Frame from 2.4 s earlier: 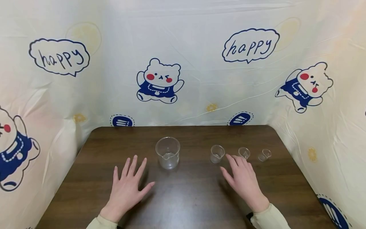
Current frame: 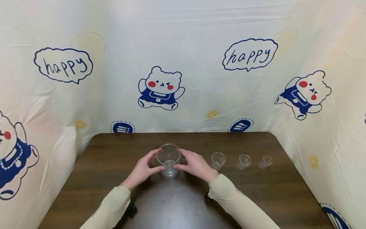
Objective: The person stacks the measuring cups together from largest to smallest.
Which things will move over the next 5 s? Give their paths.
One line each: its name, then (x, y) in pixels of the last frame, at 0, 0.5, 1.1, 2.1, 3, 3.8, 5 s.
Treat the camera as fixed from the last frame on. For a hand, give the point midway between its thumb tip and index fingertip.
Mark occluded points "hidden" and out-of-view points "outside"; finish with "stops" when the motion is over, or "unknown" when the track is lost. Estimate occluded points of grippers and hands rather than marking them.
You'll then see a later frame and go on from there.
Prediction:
large clear measuring cup: (169, 159) (172, 161) (179, 167) (193, 176) (197, 180) stops
left hand: (158, 159) (161, 161) (169, 168) (182, 178) (186, 181) (191, 179) (191, 180)
right hand: (169, 159) (172, 161) (181, 167) (194, 176) (198, 180) (198, 180) (210, 170)

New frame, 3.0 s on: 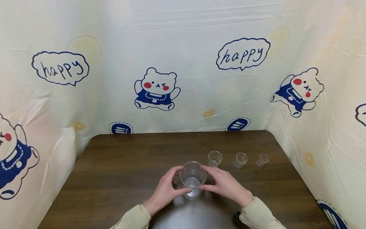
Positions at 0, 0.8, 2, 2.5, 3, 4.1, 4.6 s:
right hand: (194, 178) (194, 178) (205, 169) (209, 160) (209, 157) (209, 159) (209, 160)

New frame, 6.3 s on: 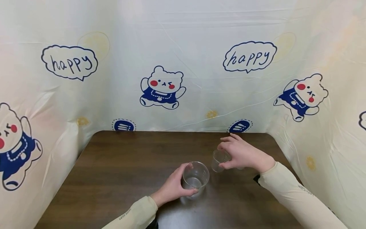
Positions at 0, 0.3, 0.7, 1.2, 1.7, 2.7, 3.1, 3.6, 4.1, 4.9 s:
medium clear measuring cup: (220, 160) (218, 161) (213, 159) (206, 162) (201, 166) (197, 172) (196, 175) (194, 177) (194, 178) (193, 180)
right hand: (215, 159) (212, 159) (206, 158) (200, 161) (195, 166) (190, 172) (189, 175) (187, 176) stops

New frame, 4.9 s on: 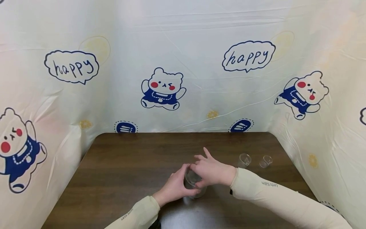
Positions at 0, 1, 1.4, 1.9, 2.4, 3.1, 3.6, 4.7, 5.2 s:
right hand: (188, 178) (187, 180) (187, 180) (187, 181) (188, 180) (189, 179) (191, 175) (223, 158) (234, 158)

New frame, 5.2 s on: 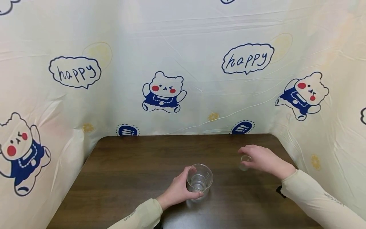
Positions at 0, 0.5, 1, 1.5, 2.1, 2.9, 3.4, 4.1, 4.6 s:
small clear measuring cup: (245, 162) (245, 162) (245, 163) (246, 162) (245, 163) (245, 164) (245, 164) (241, 162) (237, 162)
right hand: (235, 160) (239, 161) (239, 162) (241, 163) (239, 164) (240, 164) (241, 165) (236, 162) (233, 161)

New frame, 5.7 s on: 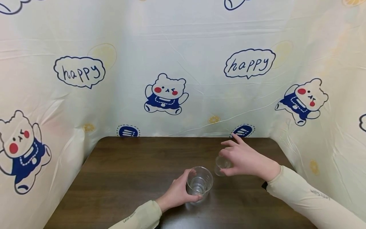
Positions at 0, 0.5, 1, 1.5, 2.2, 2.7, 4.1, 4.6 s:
small clear measuring cup: (223, 165) (217, 166) (208, 170) (203, 175) (199, 179) (198, 181) (197, 183) (197, 184)
right hand: (216, 164) (210, 166) (201, 170) (197, 174) (194, 178) (192, 180) (190, 183) (191, 183)

